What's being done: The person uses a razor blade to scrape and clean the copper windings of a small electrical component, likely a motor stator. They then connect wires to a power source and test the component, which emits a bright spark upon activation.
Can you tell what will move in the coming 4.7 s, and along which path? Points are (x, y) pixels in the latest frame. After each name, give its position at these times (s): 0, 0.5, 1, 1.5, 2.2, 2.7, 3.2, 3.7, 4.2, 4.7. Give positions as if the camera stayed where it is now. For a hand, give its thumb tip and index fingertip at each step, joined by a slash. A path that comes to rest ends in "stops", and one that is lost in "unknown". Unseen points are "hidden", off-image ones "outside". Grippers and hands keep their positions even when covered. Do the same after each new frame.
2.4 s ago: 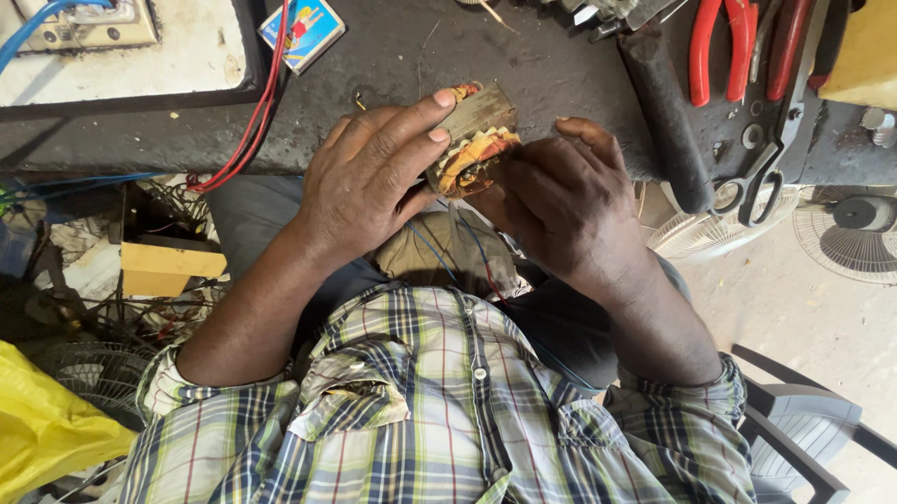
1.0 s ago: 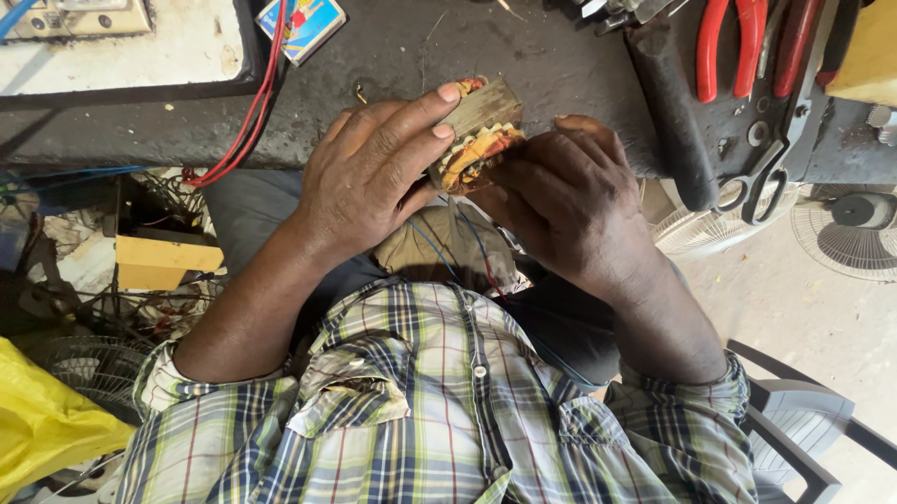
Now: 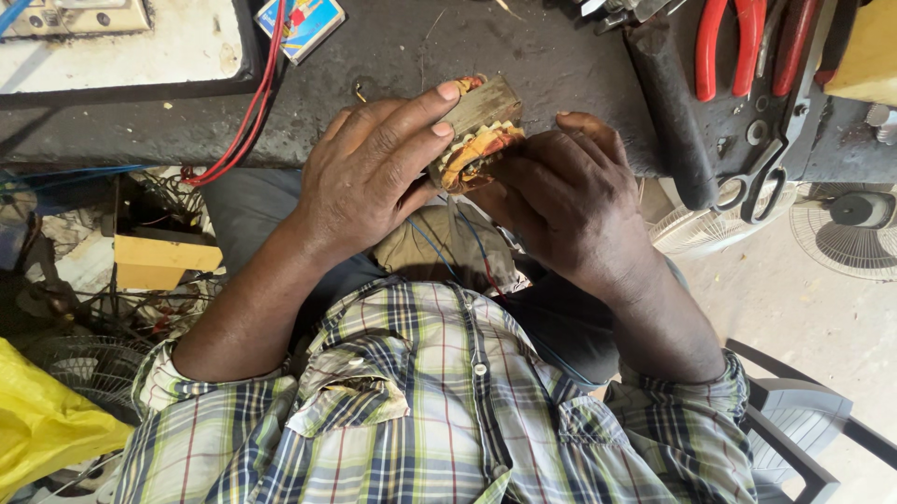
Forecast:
motor stator with copper windings: (475, 133) (474, 133) (475, 133) (474, 135) (475, 145) (480, 141) (482, 138) (475, 137) (461, 139) (452, 136)
double-edge razor blade: hidden hidden hidden hidden (526, 231) (533, 226) (559, 169) (553, 103) (556, 101) (537, 92)
left hand: (446, 195)/(447, 134) (445, 197)/(445, 135) (446, 198)/(445, 133) (446, 200)/(444, 135) (449, 185)/(443, 155) (454, 204)/(443, 145) (461, 193)/(444, 137) (465, 195)/(436, 152) (422, 197)/(344, 54) (453, 196)/(430, 49)
right hand: (482, 196)/(496, 166) (479, 197)/(496, 168) (484, 196)/(493, 166) (479, 197)/(498, 169) (532, 246)/(536, 216) (543, 243)/(554, 213) (522, 215)/(564, 175) (465, 201)/(558, 105) (474, 202)/(562, 106) (471, 202)/(541, 96)

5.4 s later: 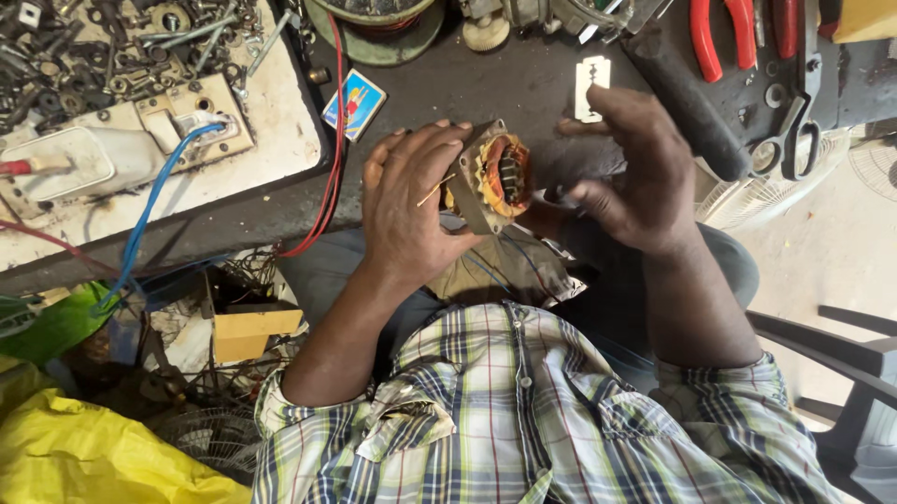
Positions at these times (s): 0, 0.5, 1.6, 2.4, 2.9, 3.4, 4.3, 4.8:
motor stator with copper windings: (488, 176) (481, 176) (490, 174) (482, 263) (472, 259) stops
double-edge razor blade: (591, 88) (580, 159) (559, 163) (553, 223) (519, 220) (502, 218) (487, 214) (490, 218)
left hand: (505, 222)/(459, 143) (499, 216)/(452, 137) (501, 213)/(458, 138) (526, 292)/(431, 247) (522, 286)/(421, 247) stops
right hand: (560, 195)/(597, 94) (574, 169)/(607, 131) (571, 174)/(590, 152) (573, 235)/(589, 213) (534, 235)/(531, 216) (522, 232)/(512, 215) (514, 236)/(497, 213) (514, 236)/(499, 216)

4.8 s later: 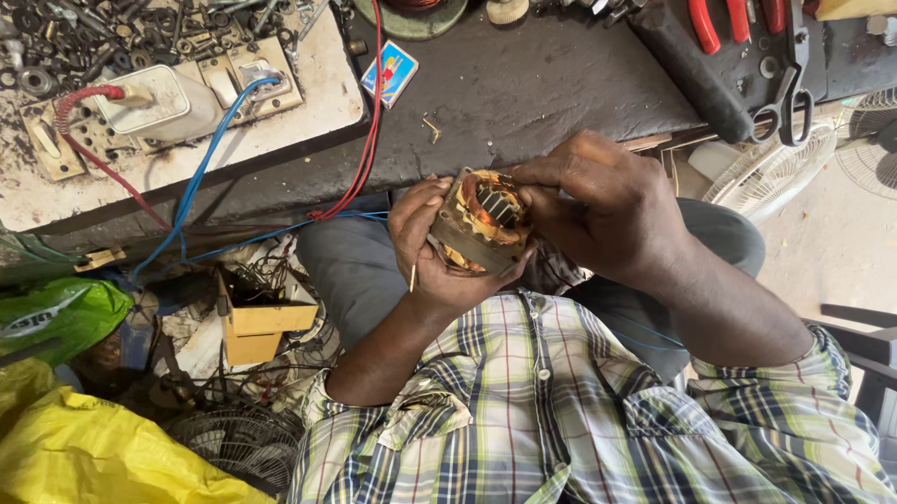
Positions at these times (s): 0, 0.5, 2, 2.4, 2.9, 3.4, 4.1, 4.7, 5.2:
double-edge razor blade: (506, 176) (500, 181) (507, 176) (504, 175) (503, 177) (530, 160) (518, 161) (520, 160) (511, 168)
right hand: (530, 196)/(516, 173) (526, 199)/(510, 176) (530, 196)/(514, 173) (529, 193)/(511, 172) (525, 190)/(512, 172) (550, 168)/(553, 151) (545, 161)/(546, 150) (547, 160)/(548, 145) (526, 173)/(533, 163)

